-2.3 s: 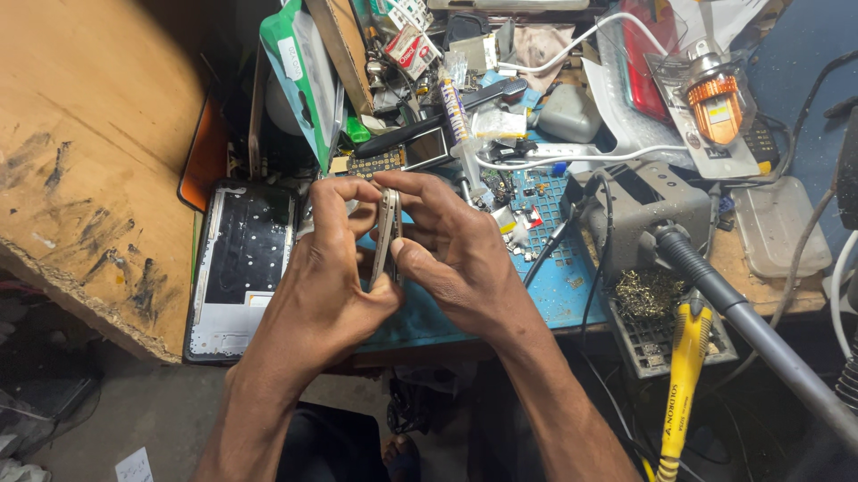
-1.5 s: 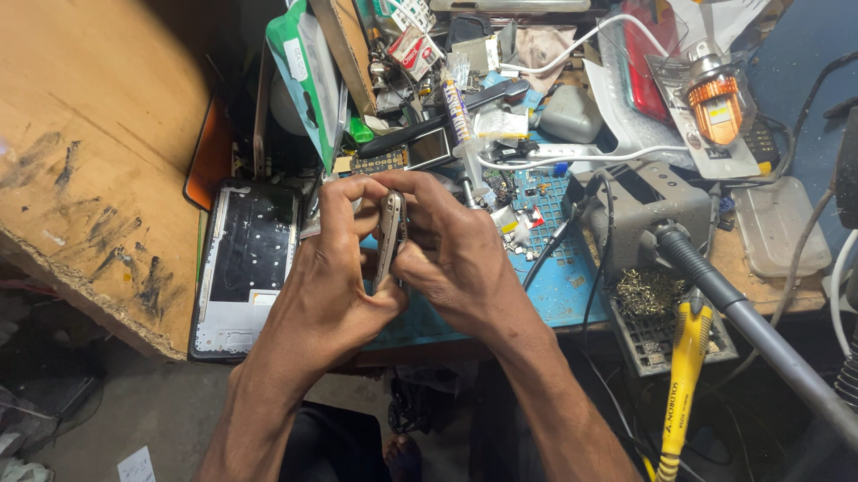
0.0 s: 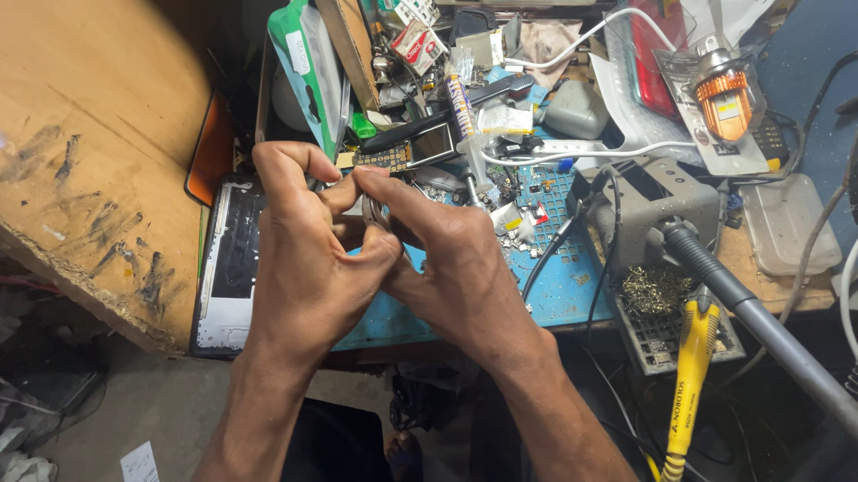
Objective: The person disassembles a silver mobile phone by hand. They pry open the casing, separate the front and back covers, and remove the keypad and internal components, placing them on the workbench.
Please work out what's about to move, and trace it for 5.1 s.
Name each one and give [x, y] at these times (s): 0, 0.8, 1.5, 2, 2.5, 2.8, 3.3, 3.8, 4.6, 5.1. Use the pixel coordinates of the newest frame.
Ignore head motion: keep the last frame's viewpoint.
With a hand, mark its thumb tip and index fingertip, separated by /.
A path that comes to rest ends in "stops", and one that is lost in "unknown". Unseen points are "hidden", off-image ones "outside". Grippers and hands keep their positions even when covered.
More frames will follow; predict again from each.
silver phone front cover: [377, 217] [377, 212] [400, 219] [397, 226] [402, 230] [397, 232] [398, 233] [401, 236] [394, 226] [400, 239]
silver phone back housing: [370, 214] [370, 210] [393, 216] [388, 220] [393, 219] [386, 218] [387, 221] [389, 224] stops
left hand: [383, 218]/[324, 173] [389, 199]/[324, 174] [405, 274]/[386, 188] [397, 270]/[379, 191] [397, 270]/[385, 189] [388, 268]/[379, 191] [390, 269]/[382, 185] [390, 276]/[385, 184] [375, 285]/[380, 181] [380, 295]/[387, 194]
right hand: [371, 255]/[360, 165] [381, 245]/[360, 164] [400, 223]/[401, 148] [399, 258]/[391, 152] [408, 255]/[397, 147] [393, 251]/[400, 148] [400, 257]/[395, 149] [404, 261]/[395, 148] [373, 267]/[399, 129] [400, 279]/[399, 147]

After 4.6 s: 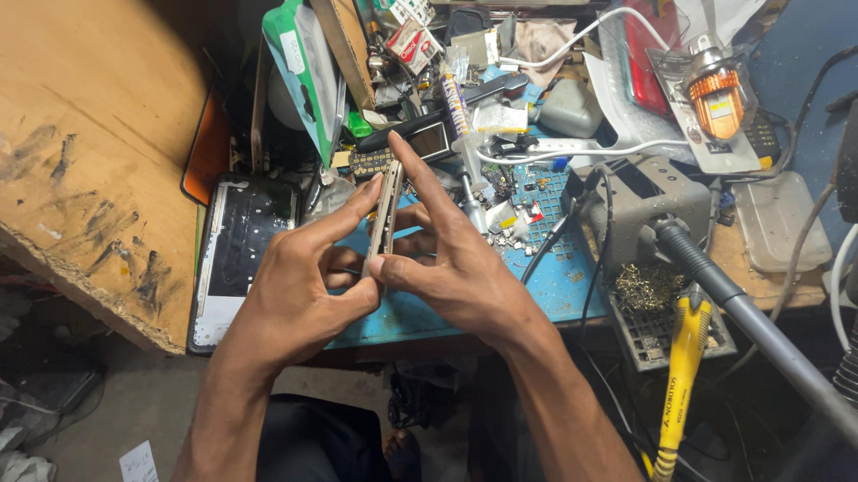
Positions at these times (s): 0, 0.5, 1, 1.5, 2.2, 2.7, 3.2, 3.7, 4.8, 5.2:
silver phone front cover: [389, 225] [394, 238] [392, 237] [390, 239] [398, 231] [405, 228] [398, 227] [391, 231] [385, 213] [361, 213]
silver phone back housing: [381, 221] [381, 227] [380, 229] [377, 230] [388, 225] [401, 215] [389, 216] [380, 224] [376, 210] [355, 212]
left hand: [370, 284]/[375, 181] [374, 295]/[382, 193] [372, 294]/[382, 191] [366, 290]/[380, 192] [390, 274]/[394, 192] [371, 264]/[384, 213] [380, 259]/[375, 232] [361, 266]/[355, 256] [396, 270]/[362, 217] [379, 224]/[333, 158]
right hand: [367, 267]/[393, 128] [394, 278]/[393, 146] [386, 280]/[396, 145] [388, 281]/[392, 148] [393, 246]/[421, 159] [414, 219]/[431, 182] [389, 249]/[392, 197] [387, 263]/[385, 198] [391, 248]/[377, 188] [399, 260]/[374, 219]

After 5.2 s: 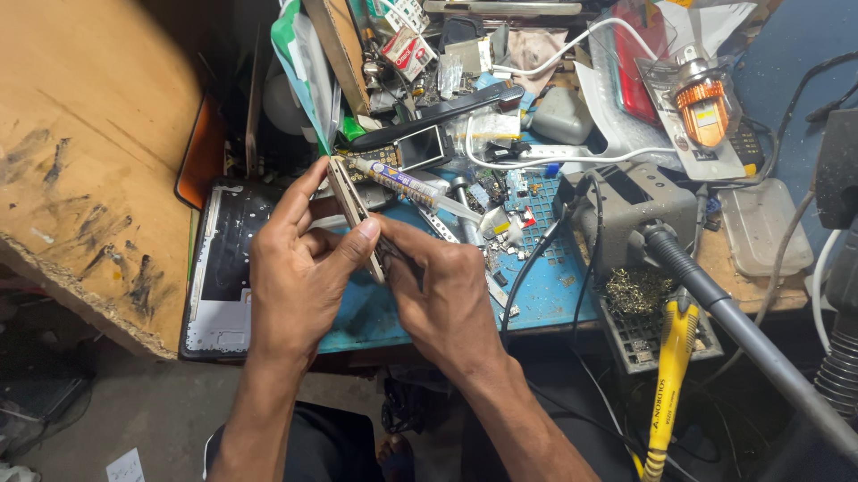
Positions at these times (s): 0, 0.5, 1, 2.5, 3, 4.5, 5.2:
silver phone front cover: [358, 216] [357, 225] [353, 228] [351, 234] [349, 235] [345, 239] [359, 238]
silver phone back housing: [353, 214] [365, 221] [366, 224] [367, 231] [365, 233] [355, 236] [363, 236]
left hand: [376, 226]/[330, 161] [375, 233]/[336, 166] [368, 234]/[334, 174] [364, 241]/[339, 176] [362, 245]/[341, 178] [334, 249]/[267, 192] [384, 257]/[299, 218]
right hand: [396, 262]/[371, 221] [401, 259]/[366, 213] [397, 260]/[365, 221] [411, 269]/[363, 221] [406, 269]/[366, 227] [364, 287]/[358, 211] [374, 273]/[363, 196]

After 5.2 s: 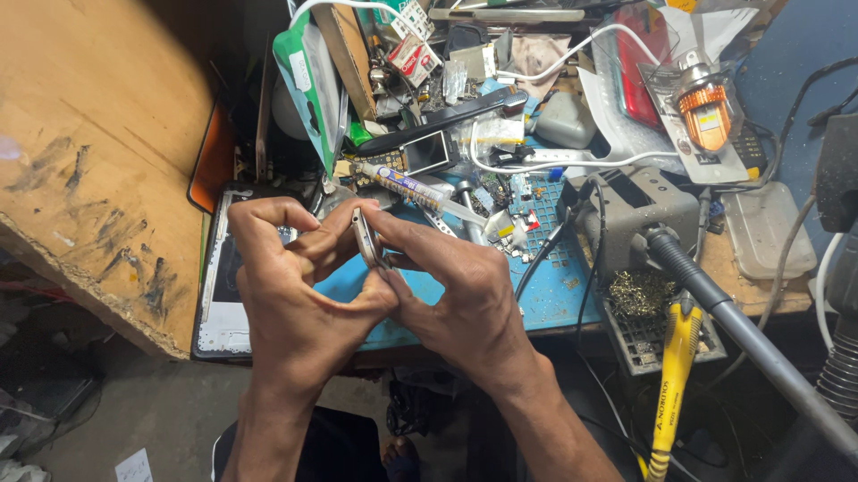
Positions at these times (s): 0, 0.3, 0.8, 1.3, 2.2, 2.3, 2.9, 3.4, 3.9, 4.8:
silver phone front cover: [365, 241] [369, 238] [374, 233] [370, 230] [389, 259] [392, 262] [385, 260] [381, 239] [376, 238] [373, 234]
silver phone back housing: [369, 238] [374, 237] [379, 232] [363, 230] [382, 259] [385, 262] [375, 258] [379, 242] [371, 241] [371, 234]
left hand: [389, 260]/[307, 221] [391, 254]/[320, 225] [396, 255]/[317, 209] [379, 262]/[277, 184] [398, 301]/[400, 224] [401, 300]/[401, 227] [388, 291]/[389, 231] [328, 227]/[329, 185] [375, 247]/[326, 171] [395, 263]/[327, 178]
right hand: [379, 276]/[370, 199] [382, 279]/[376, 205] [386, 272]/[384, 201] [380, 274]/[378, 190] [383, 297]/[405, 223] [385, 297]/[406, 226] [385, 295]/[406, 227] [390, 267]/[391, 245] [385, 270]/[380, 235] [384, 296]/[374, 212]

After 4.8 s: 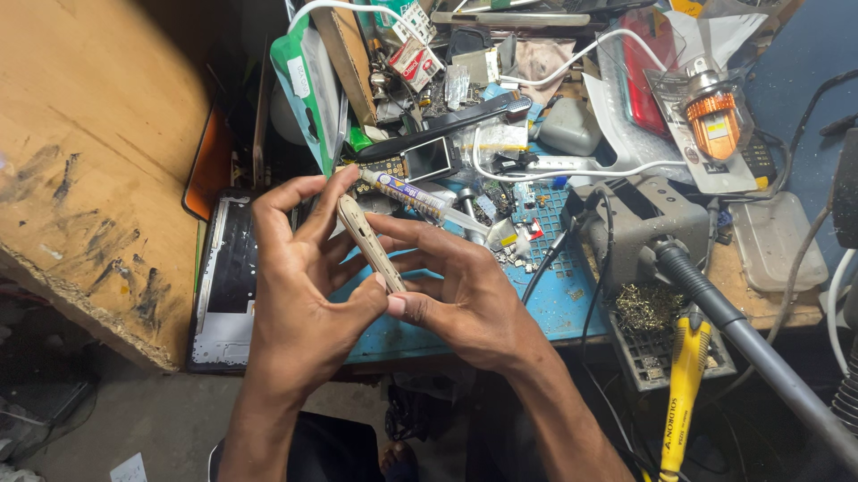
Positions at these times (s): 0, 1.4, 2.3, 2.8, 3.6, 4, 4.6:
silver phone front cover: [371, 245] [387, 238] [382, 249] [383, 234] [371, 229] [375, 241] [366, 252]
silver phone back housing: [369, 245] [393, 238] [394, 224] [411, 236] [395, 225] [396, 230] [386, 233]
left hand: [394, 275]/[323, 187] [401, 269]/[357, 202] [377, 263]/[337, 218] [385, 235]/[370, 197] [395, 236]/[346, 213] [384, 236]/[355, 205] [358, 232]/[343, 193]
right hand: [382, 309]/[372, 221] [396, 304]/[388, 175] [425, 273]/[399, 164] [418, 259]/[411, 177] [405, 260]/[401, 194] [410, 261]/[402, 198] [395, 269]/[384, 208]

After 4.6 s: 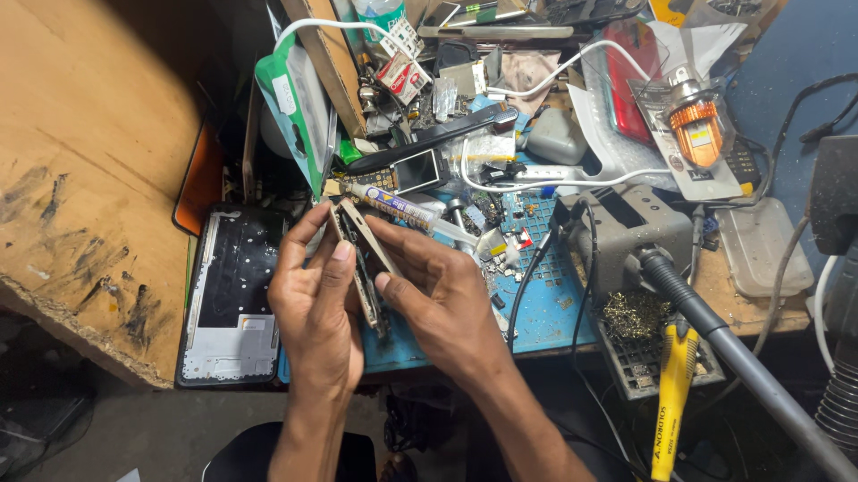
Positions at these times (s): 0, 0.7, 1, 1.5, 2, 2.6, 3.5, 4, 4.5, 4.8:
silver phone front cover: [353, 265] [339, 268] [341, 270] [352, 268] [340, 270] [338, 270] [318, 285] [331, 277] stops
silver phone back housing: [371, 246] [361, 248] [362, 245] [365, 230] [355, 224] [349, 222] [379, 223] [382, 225] [388, 218] [380, 222]
blue phone circuit board: [367, 283] [354, 278] [357, 279] [364, 269] [361, 273] [358, 272] [317, 326] hidden hidden hidden
left hand: [343, 246]/[329, 207] [324, 245]/[320, 208] [325, 246]/[318, 211] [341, 248]/[318, 215] [319, 247]/[310, 219] [316, 251]/[306, 217] [309, 259]/[300, 220] [322, 249]/[310, 215] [311, 239]/[309, 213] [295, 238]/[307, 211]
right hand: [380, 282]/[370, 221] [379, 302]/[364, 233] [384, 289]/[365, 233] [395, 252]/[385, 221] [379, 241]/[376, 231] [373, 238]/[370, 229] [422, 211]/[410, 205] [413, 225]/[406, 208] [413, 230]/[410, 207] [414, 229]/[415, 214]

